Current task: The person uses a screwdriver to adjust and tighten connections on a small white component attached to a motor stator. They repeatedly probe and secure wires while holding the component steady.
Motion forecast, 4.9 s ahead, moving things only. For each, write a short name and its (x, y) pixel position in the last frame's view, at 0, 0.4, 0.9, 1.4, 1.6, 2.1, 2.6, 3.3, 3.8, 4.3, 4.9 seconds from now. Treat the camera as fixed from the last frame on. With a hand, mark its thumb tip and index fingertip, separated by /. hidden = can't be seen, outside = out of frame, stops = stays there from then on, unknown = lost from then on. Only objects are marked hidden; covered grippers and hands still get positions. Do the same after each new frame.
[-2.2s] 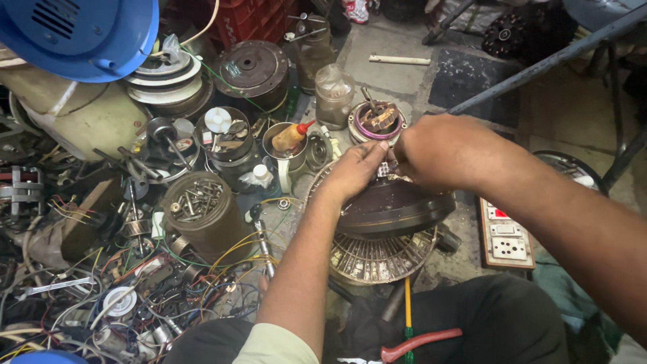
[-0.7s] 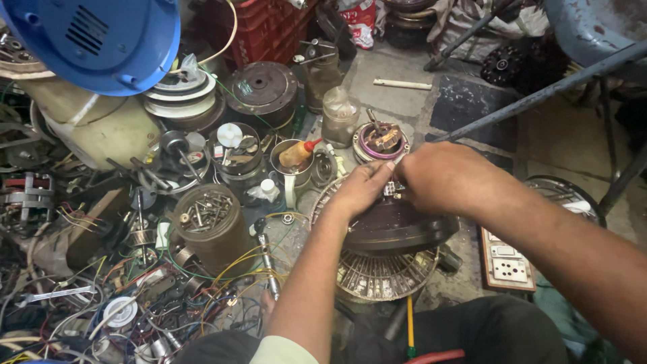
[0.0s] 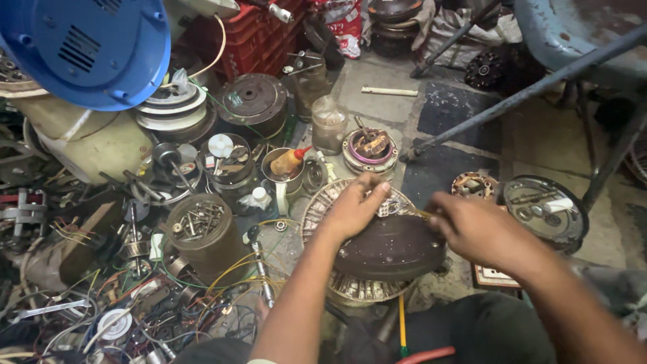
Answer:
small yellow screwdriver: (425, 214) (442, 203) (430, 197) (410, 196) (401, 197) (409, 191) (420, 214) (409, 211) (399, 205) (409, 211) hidden
right hand: (430, 224)/(433, 213) (423, 224)/(431, 208) (414, 203)/(416, 196) (395, 207)/(398, 198) (391, 212)/(394, 204) (399, 203)/(398, 191) (426, 228)/(423, 213) (415, 226)/(420, 223) (409, 215)/(413, 209) (416, 215)/(413, 206) (417, 217)/(421, 215)

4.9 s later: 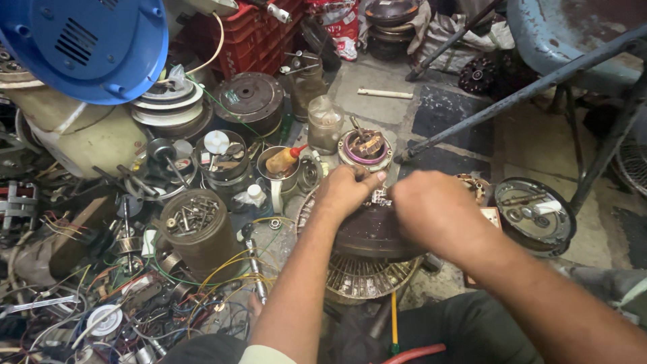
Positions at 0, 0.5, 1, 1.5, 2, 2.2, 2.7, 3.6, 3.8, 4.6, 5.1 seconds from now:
small yellow screwdriver: hidden hidden hidden hidden hidden hidden (430, 162) (394, 184) (391, 187) (383, 185) (391, 184)
small white terminal connector: (379, 196) (380, 194) (380, 194) (379, 194) (379, 194) (379, 194) (372, 192) (361, 197) (365, 195) stops
right hand: (406, 208)/(410, 207) (405, 204)/(397, 188) (400, 202)/(403, 193) (402, 204)/(402, 193) (399, 205)/(398, 191) (399, 203)/(403, 194) (439, 179)/(438, 166) (384, 202)/(383, 195) (381, 203)/(380, 193) (377, 200)/(377, 183) (380, 197)/(382, 193)

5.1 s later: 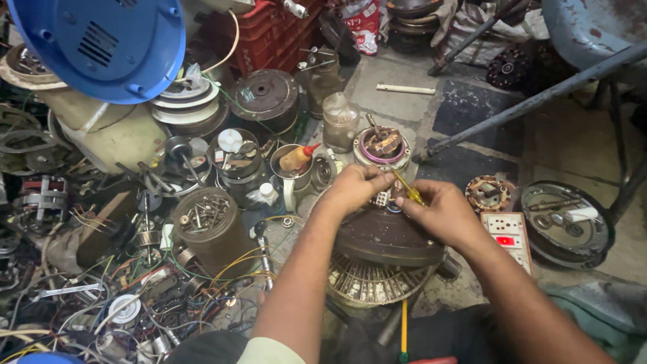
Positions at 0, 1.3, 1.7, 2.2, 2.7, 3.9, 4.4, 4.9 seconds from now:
right hand: (396, 203)/(399, 198) (396, 195)/(393, 192) (392, 199)/(390, 195) (392, 198)/(391, 194) (391, 197)/(391, 188) (420, 215)/(411, 196) (417, 206)/(413, 198) (412, 201)/(417, 195)

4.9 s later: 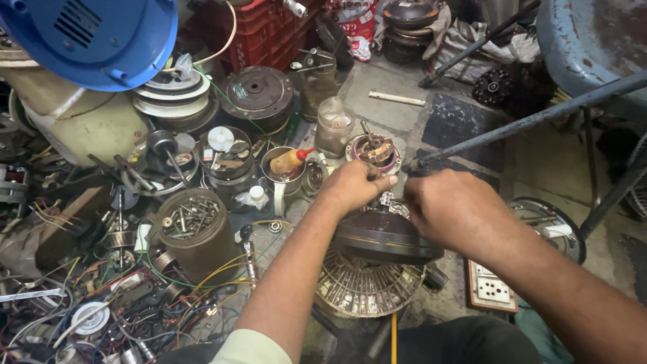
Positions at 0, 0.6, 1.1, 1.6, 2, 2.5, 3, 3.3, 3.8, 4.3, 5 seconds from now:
dark brown ceiling fan motor: (386, 235) (377, 234) (376, 235) (377, 239) (376, 240) (369, 258) (377, 257) (378, 241) stops
small yellow screwdriver: hidden (433, 188) (409, 188) (409, 189) (404, 187) (423, 222) (412, 223) (413, 218) (400, 232) stops
small white terminal connector: (386, 198) (373, 198) (371, 199) (372, 201) (373, 202) (370, 224) hidden hidden hidden hidden (373, 224)
left hand: (396, 180)/(378, 178) (385, 182)/(380, 179) (381, 183)/(379, 182) (384, 185)/(383, 184) (385, 185)/(384, 184) (380, 211)/(383, 206) (384, 221)/(386, 210) (382, 250)/(401, 229) (381, 244)/(379, 240) (377, 251)/(374, 236) (362, 243)/(361, 212)
right hand: (411, 206)/(416, 201) (418, 198)/(419, 190) (398, 198)/(398, 198) (396, 206)/(395, 196) (392, 203)/(391, 193) (403, 232)/(402, 224) (393, 235)/(395, 226) (392, 231)/(396, 224) (389, 241)/(389, 228) (387, 243)/(385, 235) (387, 233)/(386, 227)

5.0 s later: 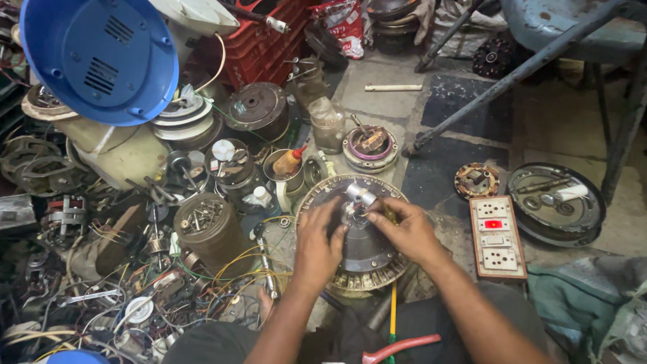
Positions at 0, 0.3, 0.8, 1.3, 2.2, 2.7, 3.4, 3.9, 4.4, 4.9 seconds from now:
left hand: (342, 229)/(337, 201) (345, 230)/(347, 204) (344, 231)/(346, 205) (345, 232)/(347, 206) (346, 232)/(348, 207) (346, 231)/(347, 207) (348, 229)/(349, 211) (350, 226)/(350, 211) (351, 220)/(372, 189) (351, 223)/(378, 204)

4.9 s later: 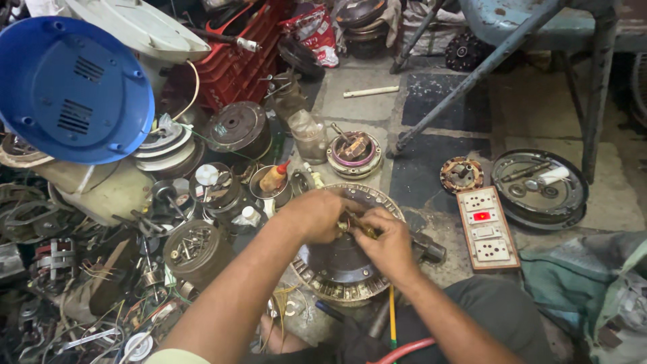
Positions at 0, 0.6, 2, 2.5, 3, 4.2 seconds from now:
small yellow screwdriver: (364, 226) (365, 227) (360, 245) (360, 245) (363, 246) (367, 250)
right hand: (353, 231)/(357, 224) (355, 229)/(359, 222) (366, 251)/(360, 245) (363, 247)/(364, 248) (366, 245)/(361, 250) (362, 255)/(368, 243)

